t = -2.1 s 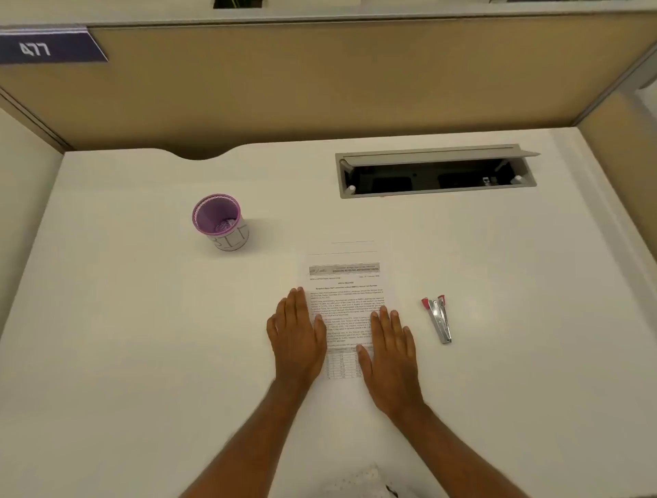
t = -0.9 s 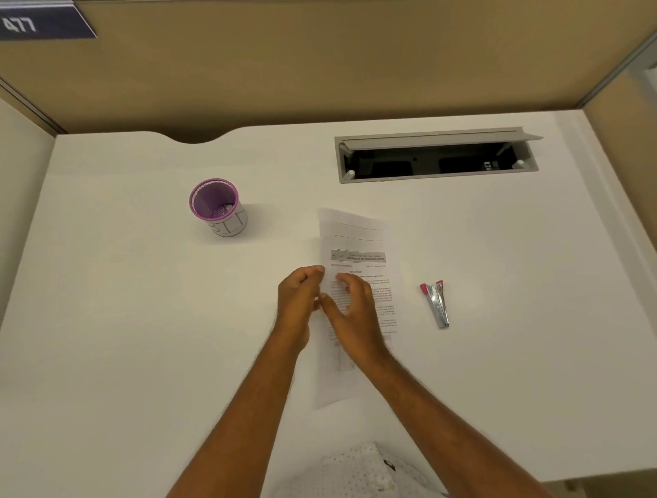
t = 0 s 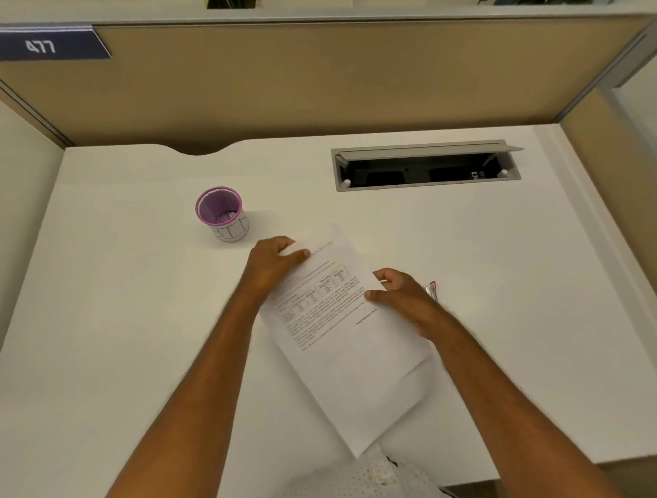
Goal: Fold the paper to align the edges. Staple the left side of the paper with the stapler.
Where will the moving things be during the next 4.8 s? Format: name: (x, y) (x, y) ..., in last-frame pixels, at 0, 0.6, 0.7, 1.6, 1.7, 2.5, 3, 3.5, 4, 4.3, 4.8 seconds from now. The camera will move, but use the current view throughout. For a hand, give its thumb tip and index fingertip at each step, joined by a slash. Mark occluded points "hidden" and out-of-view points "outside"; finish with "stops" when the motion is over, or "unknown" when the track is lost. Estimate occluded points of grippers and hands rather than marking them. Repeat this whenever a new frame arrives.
stack of printed paper sheets: (347, 337) (352, 353) (355, 357) (376, 329) (384, 320) (397, 323) stops
small silver and pink stapler: (432, 292) (432, 292) (432, 292) (411, 273) (389, 275) (374, 299) (372, 302) stops
left hand: (308, 253)/(301, 259) (334, 274)/(337, 263) (337, 273)/(337, 274) (333, 284)/(331, 287) (335, 286)/(332, 290) (349, 292)/(348, 300) stops
right hand: (367, 294)/(365, 284) (365, 292)/(365, 287) (365, 295)/(366, 285) (403, 283)/(421, 269) (385, 279)/(406, 266) (370, 302)/(367, 287) (365, 305)/(366, 296) (354, 313)/(370, 296) (366, 310)/(364, 296) (363, 308)/(364, 298) (361, 305)/(361, 297)

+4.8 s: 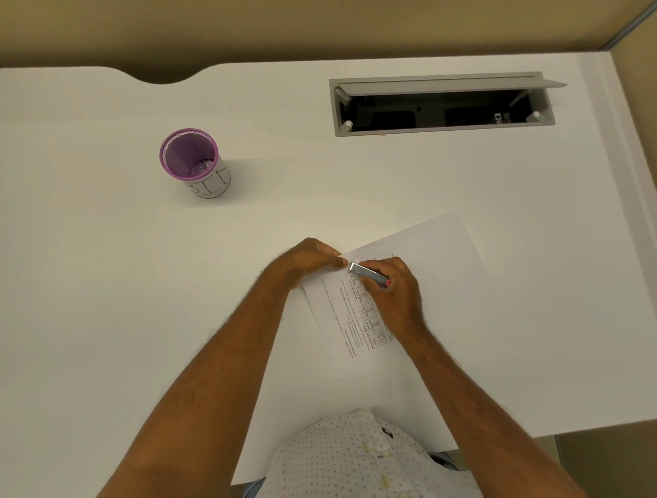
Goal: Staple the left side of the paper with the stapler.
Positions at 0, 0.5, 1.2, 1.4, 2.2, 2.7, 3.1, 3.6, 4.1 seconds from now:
small silver and pink stapler: (371, 274) (369, 278) (373, 278) (374, 276) (370, 275) (370, 273) (374, 269) (377, 267) (386, 252)
right hand: (362, 274)/(362, 265) (357, 280)/(357, 269) (364, 283)/(362, 267) (366, 279)/(363, 263) (361, 277)/(361, 260) (357, 276)/(357, 261) (362, 264)/(360, 259) (373, 253)/(368, 260) (380, 256)/(380, 241)

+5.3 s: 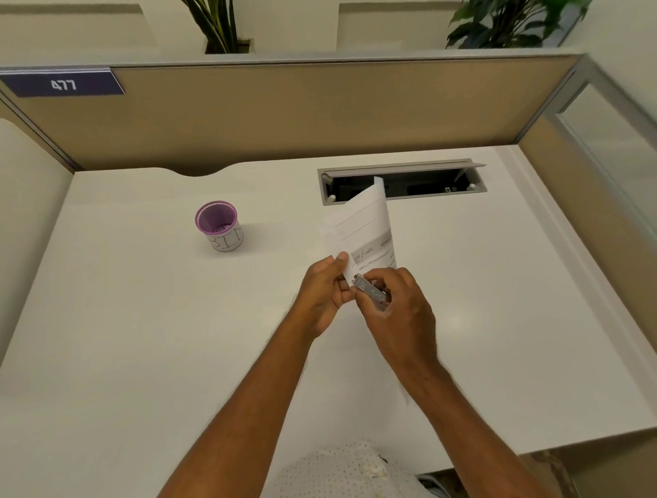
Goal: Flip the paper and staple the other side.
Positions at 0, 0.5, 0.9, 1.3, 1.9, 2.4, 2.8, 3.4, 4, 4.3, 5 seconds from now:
stack of printed paper sheets: (368, 262) (351, 332) (358, 336) (360, 337) (360, 336) (360, 334) (360, 338) (361, 337) (359, 338) (358, 338) (353, 335)
small silver and pink stapler: (372, 291) (362, 303) (337, 308) (334, 306) (332, 307) (333, 305) (332, 304) (334, 301) (345, 302) (348, 302) (403, 293)
left hand: (343, 256)/(356, 256) (317, 282)/(325, 290) (319, 292)/(323, 300) (319, 291)/(323, 299) (319, 291)/(323, 299) (318, 292)/(322, 298) (318, 292)/(323, 299) (317, 293)/(322, 300) (322, 296)/(324, 301) (323, 297)/(324, 301) (315, 292)/(307, 302)
right hand: (357, 293)/(373, 278) (354, 305)/(357, 298) (334, 312)/(334, 305) (329, 311)/(333, 306) (325, 310)/(330, 304) (329, 307)/(331, 298) (327, 303)/(330, 293) (330, 296)/(333, 290) (339, 290)/(339, 290) (342, 293)/(344, 289) (407, 294)/(406, 288)

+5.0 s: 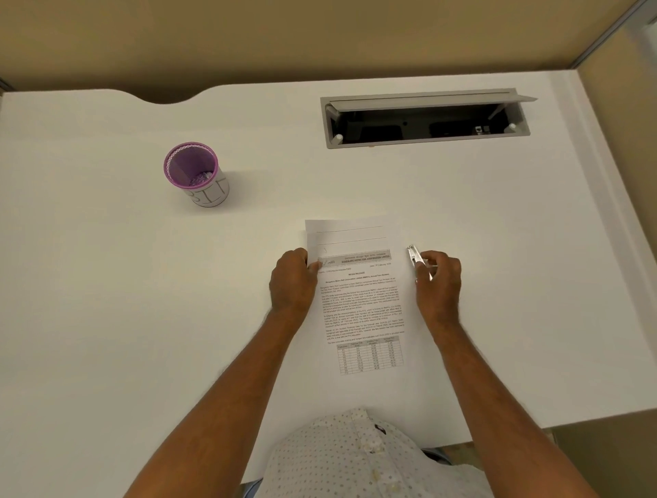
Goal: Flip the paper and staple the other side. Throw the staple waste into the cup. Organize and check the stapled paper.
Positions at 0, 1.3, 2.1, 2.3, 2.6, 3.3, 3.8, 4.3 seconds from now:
small silver and pink stapler: (420, 265) (418, 265) (418, 265) (418, 265) (418, 265) (418, 265) (428, 264) (446, 267)
left hand: (316, 260)/(307, 272) (315, 265)/(300, 247) (246, 229)/(228, 218) (212, 207)/(169, 194) (214, 178)/(169, 160) (254, 232)/(226, 208) (342, 306)/(334, 279) (344, 304)/(331, 275)
right hand: (424, 266)/(423, 258) (329, 251)/(324, 248) (272, 201)/(271, 201) (227, 168)/(226, 166) (197, 155)/(202, 150) (312, 224)/(307, 216) (423, 283)/(419, 262) (395, 286)/(411, 265)

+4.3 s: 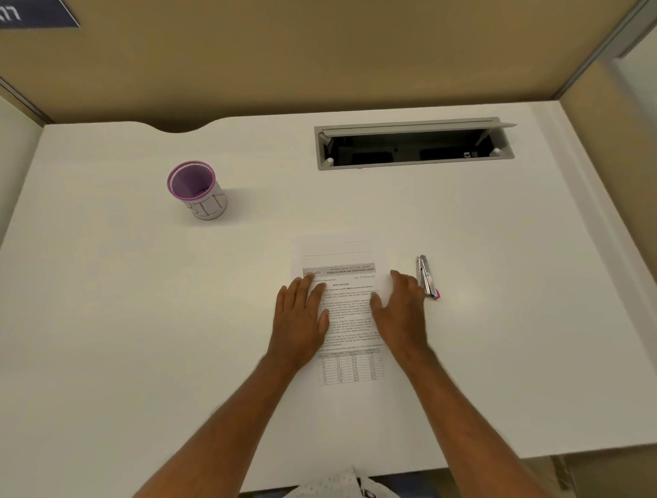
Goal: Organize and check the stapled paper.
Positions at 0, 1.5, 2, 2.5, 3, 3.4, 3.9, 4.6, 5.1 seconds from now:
stack of printed paper sheets: (343, 318) (328, 333) (326, 289) (340, 226) (343, 235) (344, 247) (342, 244) (331, 295) (330, 293)
small silver and pink stapler: (427, 277) (427, 277) (427, 277) hidden hidden hidden hidden (434, 270) (366, 206)
left hand: (325, 312)/(316, 285) (320, 291)/(317, 287) (302, 259)/(305, 250) (298, 212)/(299, 193) (303, 219)/(306, 203) (306, 229)/(311, 214) (292, 186)/(307, 189) (303, 230)/(306, 249) (312, 224)/(320, 242)
right hand: (376, 296)/(392, 276) (349, 305)/(368, 282) (360, 268)/(366, 251) (386, 221)/(398, 197) (384, 228)/(391, 211) (381, 243)/(386, 227) (382, 246)/(386, 235) (423, 275)/(441, 268) (345, 207)/(365, 201)

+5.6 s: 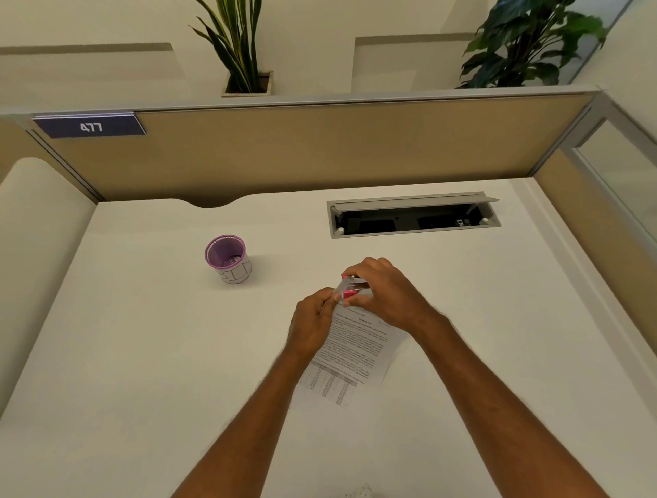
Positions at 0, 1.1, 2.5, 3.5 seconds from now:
stack of printed paper sheets: (349, 349) (352, 349) (343, 308) (334, 304)
small silver and pink stapler: (356, 286) (360, 283) (436, 361) (436, 361)
left hand: (337, 293)/(345, 304) (333, 306)/(337, 315) (305, 279)/(310, 278) (294, 310)/(291, 306)
right hand: (343, 299)/(345, 277) (348, 290)/(352, 274) (385, 321)/(390, 305) (371, 315)/(374, 299)

